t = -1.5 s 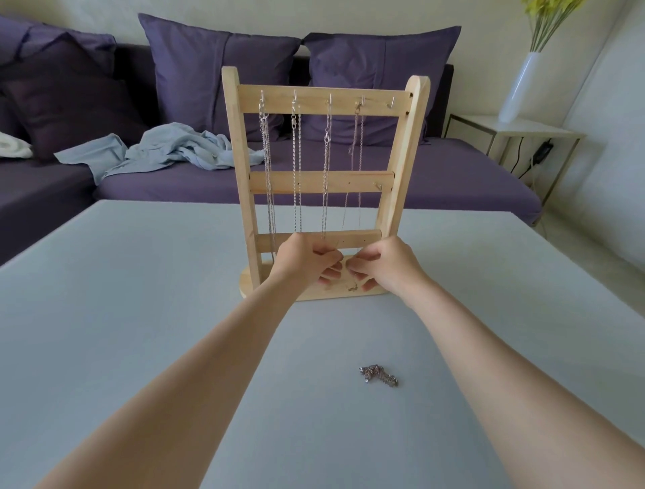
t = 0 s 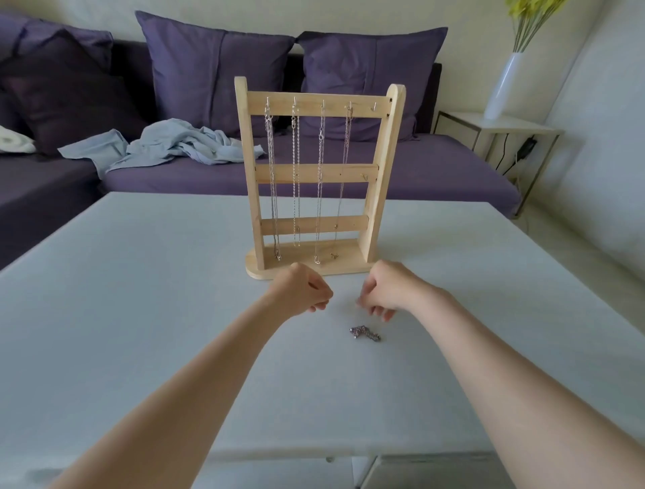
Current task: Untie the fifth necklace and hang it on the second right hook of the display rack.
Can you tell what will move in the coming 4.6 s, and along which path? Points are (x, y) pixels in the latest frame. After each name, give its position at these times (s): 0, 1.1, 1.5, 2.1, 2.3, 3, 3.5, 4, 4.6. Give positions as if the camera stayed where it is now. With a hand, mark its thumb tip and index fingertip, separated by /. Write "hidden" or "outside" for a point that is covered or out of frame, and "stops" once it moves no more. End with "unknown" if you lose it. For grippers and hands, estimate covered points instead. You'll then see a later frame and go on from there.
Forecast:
silver necklace with lettered pendant: (365, 333) (305, 290) (304, 289) (316, 298) (321, 300) (309, 295) (313, 305) (313, 299) (314, 299)
left hand: (327, 293)/(328, 301) (297, 274)/(303, 279) (305, 268)/(305, 272) (311, 275)/(311, 277) (317, 277)/(314, 280) (315, 274)/(314, 273) (316, 283)/(316, 283) (317, 276)/(323, 284) (309, 272)/(315, 280)
right hand: (359, 305)/(365, 306) (310, 299)/(306, 289) (309, 279)/(306, 283) (322, 272)/(317, 271) (316, 275)/(312, 276) (315, 280)/(310, 276) (318, 281)/(317, 275) (315, 270)/(315, 268) (310, 275)/(310, 259)

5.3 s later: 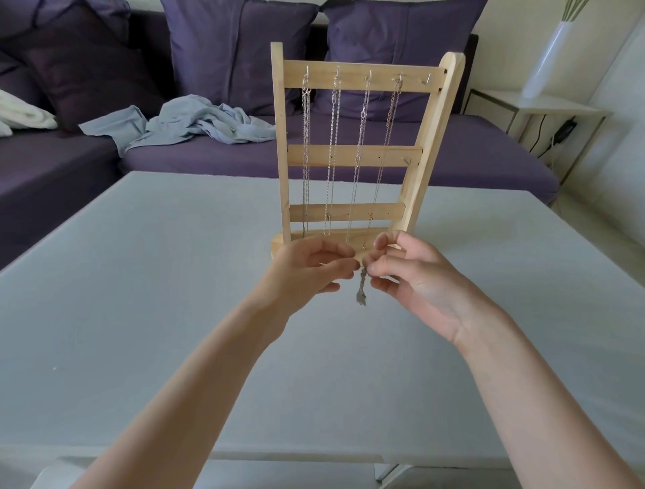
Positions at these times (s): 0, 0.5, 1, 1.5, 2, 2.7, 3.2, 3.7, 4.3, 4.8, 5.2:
silver necklace with lettered pendant: (362, 284) (364, 303) (359, 304) (356, 312) (359, 311) (359, 300) (349, 307) (340, 305) (313, 302) (308, 311) (339, 312)
left hand: (356, 261)/(356, 257) (365, 280)/(365, 263) (367, 277)/(370, 256) (363, 281)/(360, 265) (370, 284)/(372, 277) (353, 276)/(358, 272) (352, 281)/(349, 270) (334, 285)/(340, 284) (329, 277)/(327, 280) (330, 284)/(325, 264) (343, 291)/(350, 293)
right hand: (363, 268)/(373, 246) (360, 275)/(363, 250) (362, 280)/(360, 256) (359, 279)/(365, 257) (365, 280)/(366, 259) (352, 278)/(351, 259) (347, 289)/(343, 267) (340, 286)/(340, 261) (336, 278)/(336, 246) (331, 287)/(326, 245) (357, 289)/(345, 264)

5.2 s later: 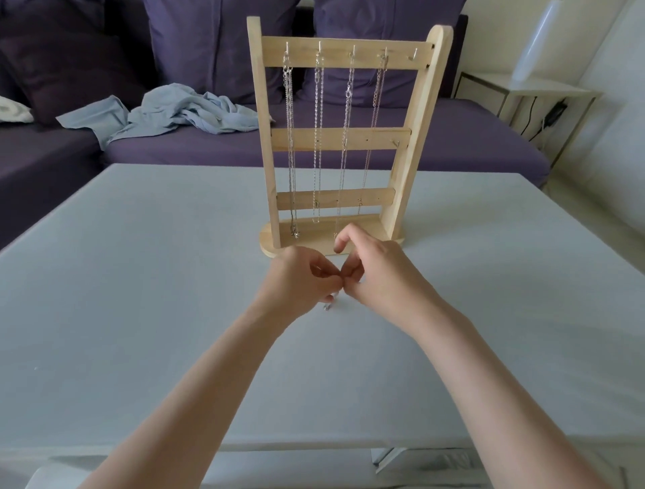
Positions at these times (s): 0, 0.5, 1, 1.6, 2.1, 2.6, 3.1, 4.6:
silver necklace with lettered pendant: (331, 300) (352, 302) (337, 314) (338, 281) (339, 275) (335, 291) (332, 257) (324, 254)
left hand: (334, 279)/(341, 280) (348, 280)/(346, 288) (341, 283)/(339, 291) (346, 257)/(340, 243) (338, 255)/(343, 263) (339, 254)/(342, 259) (340, 230)/(343, 243) (309, 214)/(319, 223)
right hand: (348, 276)/(335, 251) (346, 271)/(349, 246) (331, 291)/(333, 269) (334, 239)/(343, 222) (343, 246)/(348, 226) (346, 264)/(341, 271) (348, 224)/(340, 233) (337, 248)/(336, 259)

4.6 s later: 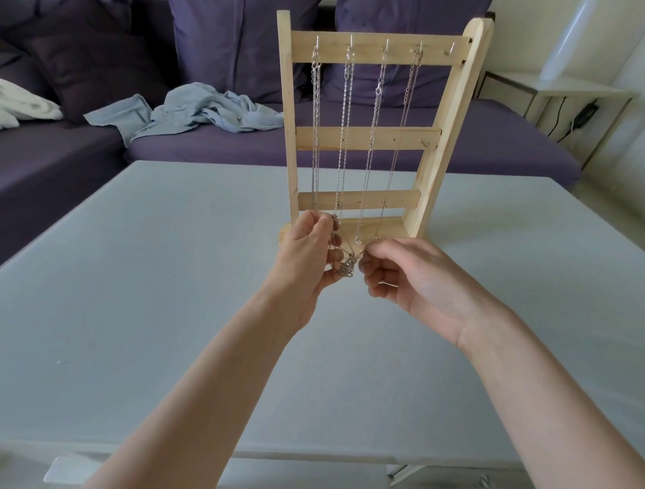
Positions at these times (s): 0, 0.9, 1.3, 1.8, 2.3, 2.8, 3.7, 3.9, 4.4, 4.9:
silver necklace with lettered pendant: (348, 257) (373, 260) (377, 255) (381, 267) (390, 260) (394, 273) (360, 273) (356, 281) (369, 286) (360, 290)
left hand: (333, 215)/(343, 224) (359, 243)/(363, 243) (376, 250)/(379, 252) (347, 241)/(356, 250) (385, 256)/(387, 263) (383, 264)/(387, 254) (349, 242)/(362, 241) (359, 261)/(366, 261) (375, 262)/(379, 269) (373, 267)/(369, 260)
right hand: (361, 252)/(361, 263) (384, 242)/(379, 241) (382, 246)/(376, 243) (384, 242)/(386, 244) (387, 235)/(391, 241) (404, 221)/(407, 228) (363, 264)/(359, 268) (374, 252)/(372, 259) (376, 250)/(373, 256) (368, 267)/(373, 246)

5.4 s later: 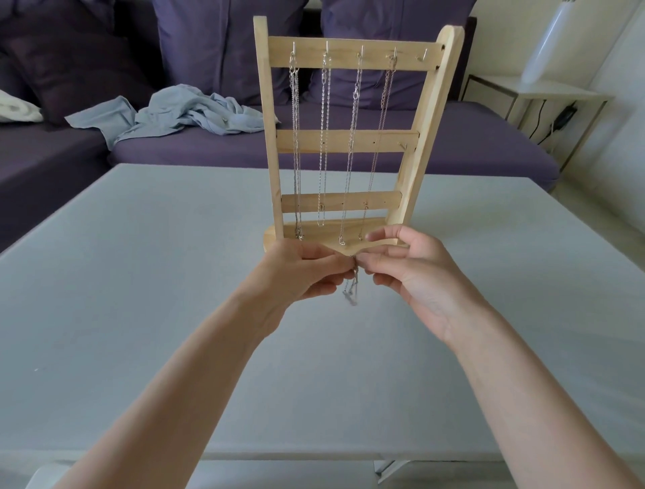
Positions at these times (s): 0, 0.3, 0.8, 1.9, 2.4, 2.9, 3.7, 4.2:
silver necklace with lettered pendant: (352, 283) (343, 286) (335, 293) (347, 290) (336, 298) (356, 305) (346, 310) (331, 313)
left hand: (353, 258)/(356, 265) (341, 255)/(342, 257) (348, 264)/(339, 249) (331, 259)/(326, 248) (334, 260)/(331, 247) (353, 286)/(356, 261) (339, 272)/(338, 254) (336, 285)/(344, 276)
right hand: (352, 258)/(361, 237) (340, 257)/(350, 235) (333, 264)/(342, 243) (357, 265)/(358, 246) (335, 270)/(339, 250) (347, 275)/(348, 258) (342, 284)/(333, 274) (339, 282)/(338, 290)

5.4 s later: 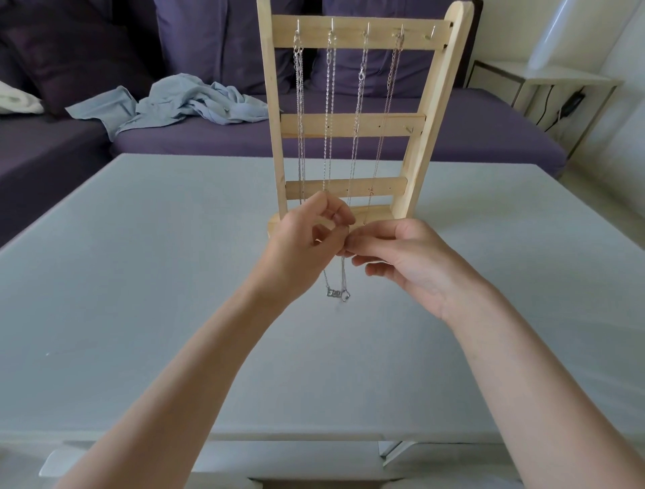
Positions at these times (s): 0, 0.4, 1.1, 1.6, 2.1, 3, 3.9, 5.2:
silver necklace with lettered pendant: (339, 279) (341, 278) (334, 278) (352, 272) (359, 273) (345, 267) (345, 263) (352, 301)
left hand: (339, 228)/(352, 224) (344, 237)/(357, 235) (341, 232)/(352, 223) (354, 251)/(358, 243) (342, 242)/(351, 241) (320, 230)/(330, 236) (336, 228)/(345, 231) (353, 264)/(360, 264)
right hand: (341, 249)/(338, 248) (343, 256)/(337, 244) (347, 247)/(338, 254) (370, 234)/(365, 242) (368, 229)/(369, 234) (362, 248)/(363, 253) (349, 250)/(348, 251) (364, 289)/(368, 285)

